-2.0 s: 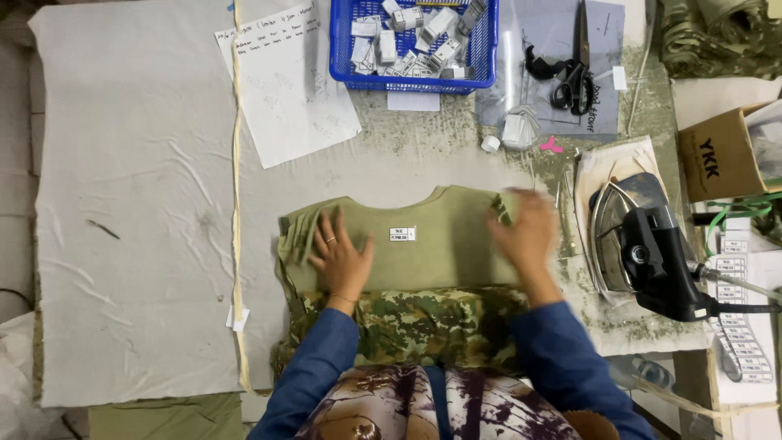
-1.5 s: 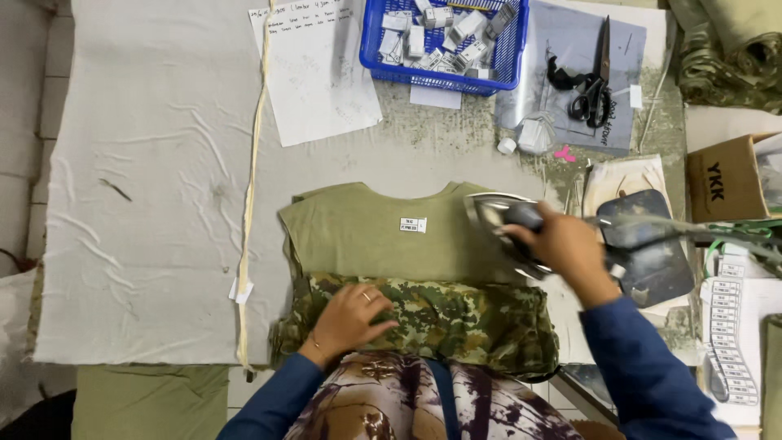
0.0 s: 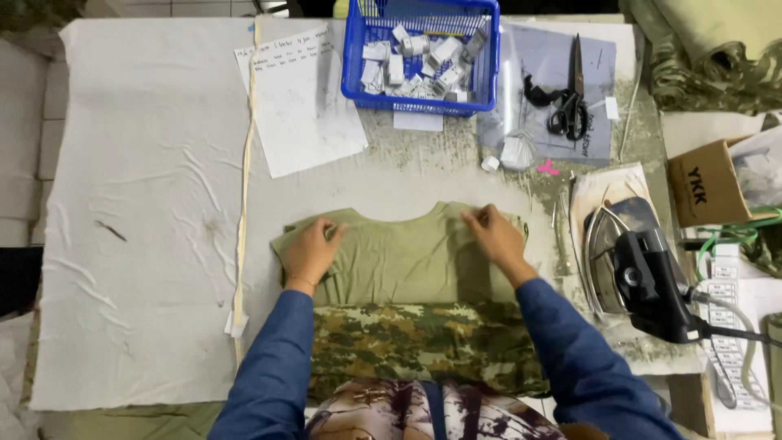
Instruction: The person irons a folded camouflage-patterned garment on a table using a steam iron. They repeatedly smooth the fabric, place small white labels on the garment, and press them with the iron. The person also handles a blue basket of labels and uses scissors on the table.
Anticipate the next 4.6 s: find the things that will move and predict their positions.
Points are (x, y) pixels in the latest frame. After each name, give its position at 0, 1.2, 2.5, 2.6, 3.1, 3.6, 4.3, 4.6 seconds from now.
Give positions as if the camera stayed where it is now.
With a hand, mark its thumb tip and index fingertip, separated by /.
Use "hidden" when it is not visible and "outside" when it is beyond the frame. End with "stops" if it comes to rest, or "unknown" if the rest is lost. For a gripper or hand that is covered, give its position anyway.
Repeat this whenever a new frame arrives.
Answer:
black steam iron: (641, 271) (641, 271) (641, 271) (641, 271) (641, 271) (528, 250) (629, 263) (643, 275)
left hand: (346, 228)/(332, 229) (410, 254)/(401, 235) (389, 252)/(353, 218) (388, 253)/(350, 218) (383, 251)/(359, 224) (294, 266)/(283, 253) (385, 327)/(383, 330) (397, 289)/(389, 294)
right hand: (465, 216)/(479, 220) (419, 278)/(422, 262) (413, 247)/(423, 238) (412, 247)/(426, 237) (472, 229)/(491, 231) (498, 240)/(527, 224) (627, 223)/(650, 238) (471, 281)/(501, 244)

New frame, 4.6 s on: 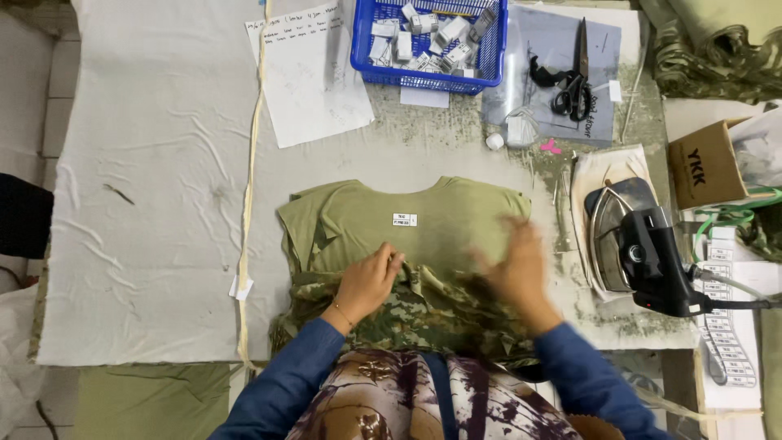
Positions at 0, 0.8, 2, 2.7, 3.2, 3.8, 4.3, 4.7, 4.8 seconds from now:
black steam iron: (643, 253) (643, 253) (643, 253) (643, 253) (643, 253) (586, 233) (470, 223) (627, 255) (634, 257)
olive and camouflage shirt: (409, 302) (410, 235) stops
small white printed label: hidden hidden (425, 221) (406, 220) stops
left hand: (401, 257)/(393, 264) (338, 193)/(332, 189) (419, 220)/(422, 206) (393, 228)/(360, 192) (394, 230)/(363, 194) (343, 266)/(337, 255) (389, 322)/(383, 317) (388, 266)/(385, 274) (390, 260)/(387, 272)
right hand: (473, 254)/(503, 218) (496, 193)/(496, 184) (445, 235)/(444, 218) (418, 226)/(436, 212) (417, 225)/(437, 215) (564, 210)/(592, 208) (439, 226)/(461, 201) (578, 229)/(636, 214) (531, 232)/(578, 211)

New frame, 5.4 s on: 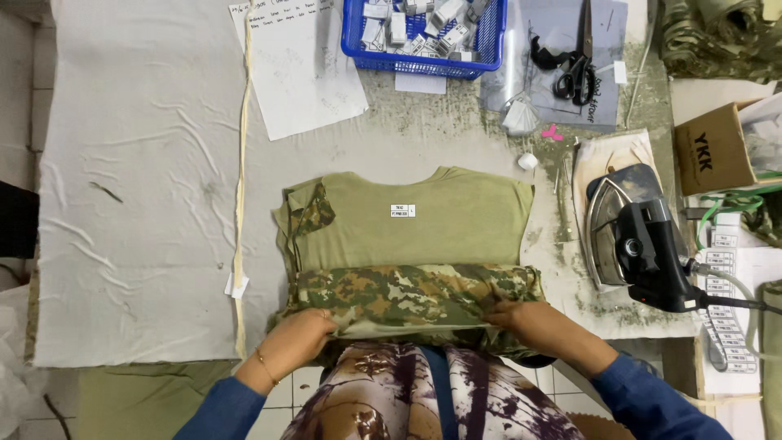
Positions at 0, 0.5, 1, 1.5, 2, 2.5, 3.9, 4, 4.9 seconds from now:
olive and camouflage shirt: (413, 303) (413, 307) (397, 291) (408, 223) stops
left hand: (326, 332)/(341, 336) (322, 335)/(327, 331) (314, 296)/(327, 290) (354, 184)/(341, 182) (369, 201)/(374, 177) (376, 199)/(368, 170) (411, 214)/(390, 186) (399, 211)/(372, 181) (359, 234)/(353, 213)
right hand: (524, 326)/(481, 321) (485, 322)/(488, 316) (470, 291)/(460, 287) (479, 179)/(488, 182) (479, 186)/(479, 163) (520, 121)/(527, 107) (417, 208)/(419, 202) (415, 209)/(421, 202) (636, 207)/(663, 200)

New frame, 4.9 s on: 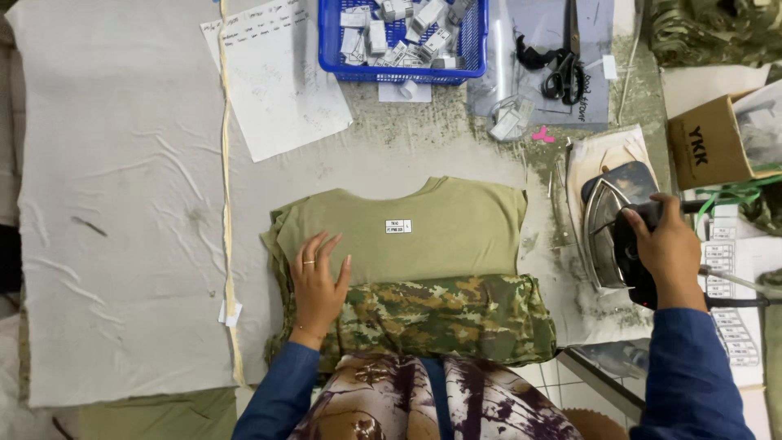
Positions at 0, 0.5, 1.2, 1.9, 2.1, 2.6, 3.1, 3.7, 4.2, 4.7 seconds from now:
black steam iron: (635, 244) (396, 236) (639, 247) (645, 252) stops
olive and camouflage shirt: hidden hidden (409, 319) (413, 324) (415, 322) (416, 321) (404, 260) (397, 239) stops
left hand: (348, 259)/(339, 238) (400, 358)/(386, 329) (404, 309)/(378, 291) (342, 357)/(340, 351) (388, 348)/(376, 316) (371, 360)/(365, 329) (323, 267)/(314, 257) (323, 199)/(321, 196) (306, 213)/(305, 201) (414, 222)/(417, 209)
right hand: (629, 210)/(656, 200) (351, 258)/(347, 225) (641, 204)/(663, 212) (489, 332)/(483, 330) (503, 307)/(496, 309) (500, 325)/(497, 328) (490, 241)/(499, 226) (468, 183)/(473, 165) (522, 115)/(524, 112) (422, 231)/(417, 229)

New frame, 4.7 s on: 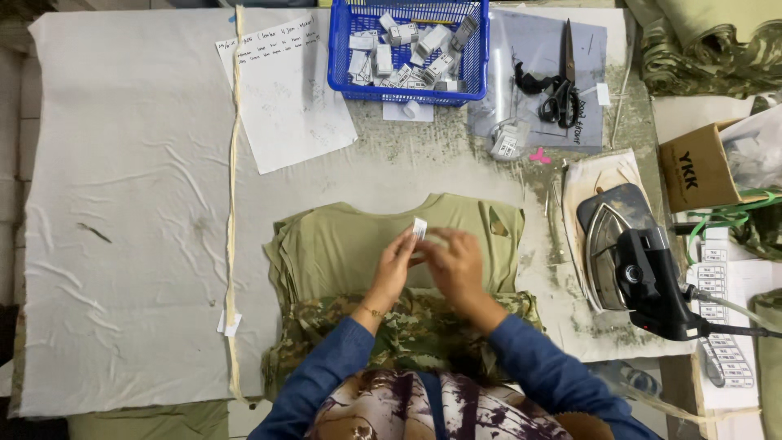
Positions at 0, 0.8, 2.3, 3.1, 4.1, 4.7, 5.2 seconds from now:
black steam iron: (638, 271) (638, 271) (415, 242) (636, 266) stops
olive and camouflage shirt: hidden hidden hidden (409, 318) (398, 254) stops
small white printed label: (419, 229) (401, 236) hidden (397, 241) hidden hidden hidden
left hand: (416, 235)/(420, 223) (391, 247)/(352, 210) (388, 345)/(380, 340) (374, 308)/(372, 288) (333, 207)/(319, 193) (368, 255)/(366, 240) (367, 261)/(369, 249)
right hand: (424, 245)/(420, 242) (412, 240)/(430, 225) (364, 258)/(375, 233) (568, 236)/(616, 204) (459, 198)/(466, 188) (505, 150)/(512, 130) (506, 152)/(508, 139)

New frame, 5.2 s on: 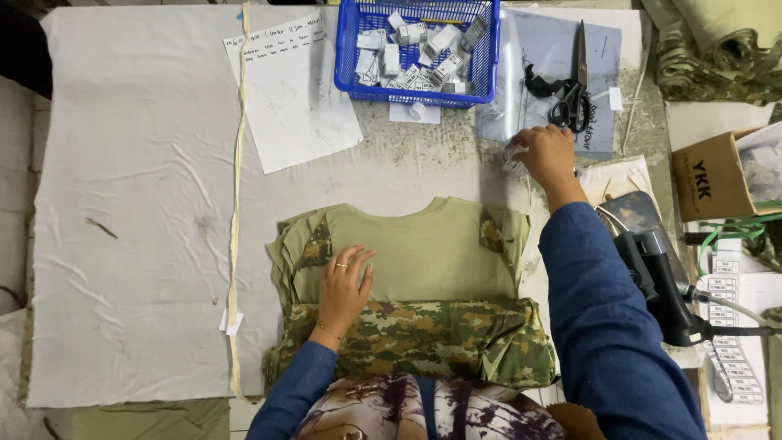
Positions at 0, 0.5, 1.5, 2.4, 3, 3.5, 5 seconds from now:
black steam iron: (645, 276) (645, 276) (645, 276) (415, 252) (642, 284) stops
olive and camouflage shirt: hidden hidden hidden hidden (410, 340) (406, 260) (402, 258)
small white printed label: hidden (461, 193) (402, 248) (402, 248) (402, 248) hidden hidden
left hand: (370, 266)/(373, 254) (375, 258)/(379, 245) (386, 250)/(359, 220) (393, 358)/(381, 337) (380, 298)/(378, 298) (321, 246)/(320, 236) (413, 254)/(419, 251)
right hand: (515, 157)/(516, 145) (479, 192)/(480, 187) (430, 249)/(448, 234) (373, 270)/(387, 233) (541, 254)/(583, 236) (490, 226)/(491, 218) (412, 278)/(412, 265)

